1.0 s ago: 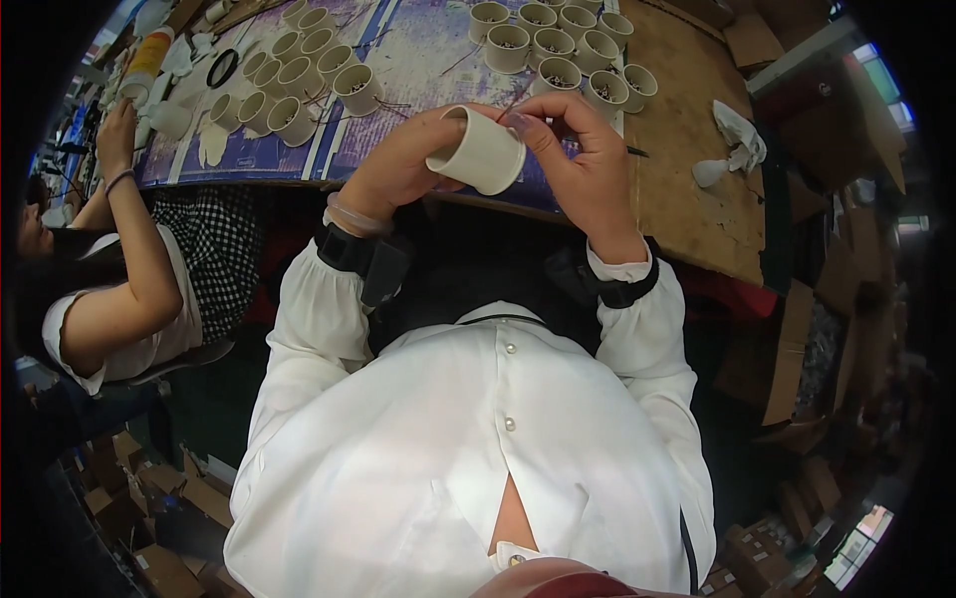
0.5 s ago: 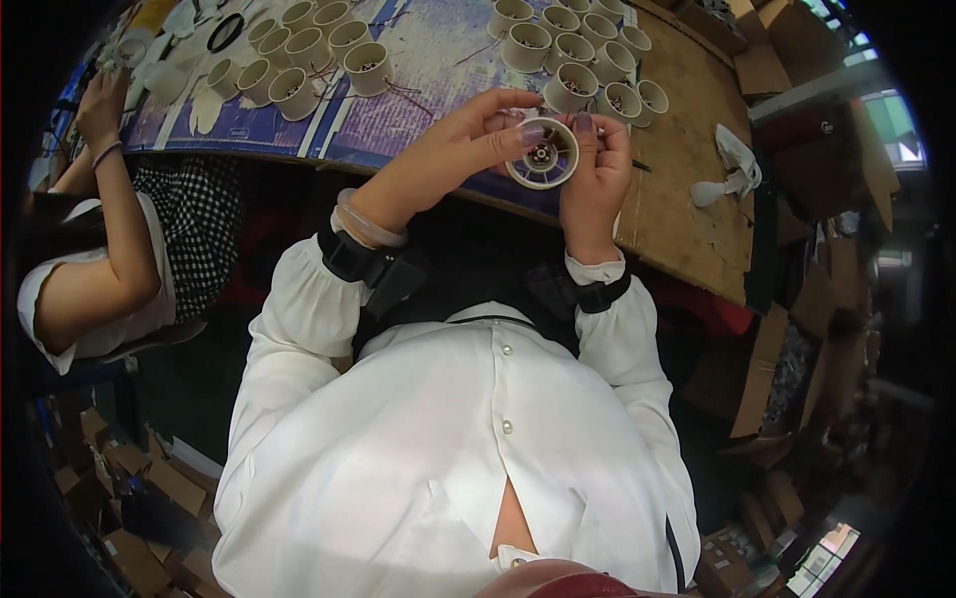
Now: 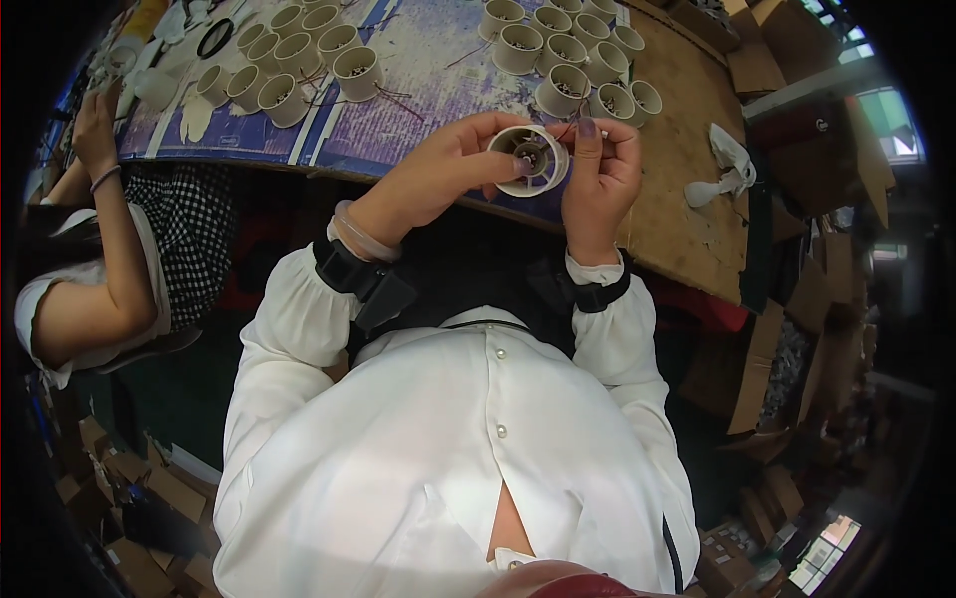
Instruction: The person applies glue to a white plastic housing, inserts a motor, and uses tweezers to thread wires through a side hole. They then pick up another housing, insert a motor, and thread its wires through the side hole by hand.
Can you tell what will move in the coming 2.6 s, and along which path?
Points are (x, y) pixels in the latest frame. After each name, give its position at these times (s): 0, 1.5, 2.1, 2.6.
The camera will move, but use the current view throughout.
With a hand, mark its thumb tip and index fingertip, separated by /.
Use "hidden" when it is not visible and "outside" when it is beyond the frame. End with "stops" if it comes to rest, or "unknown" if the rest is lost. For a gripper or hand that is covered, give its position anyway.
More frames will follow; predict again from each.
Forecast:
white plastic housing with wired motor: (527, 160) (552, 137) (487, 120) (491, 129)
left hand: (520, 165)/(535, 136) (542, 178)/(550, 91) (470, 140)/(495, 79) (494, 148)/(488, 88)
right hand: (590, 127)/(585, 124) (592, 106)/(586, 104) (552, 80)/(537, 79) (564, 99)/(556, 96)

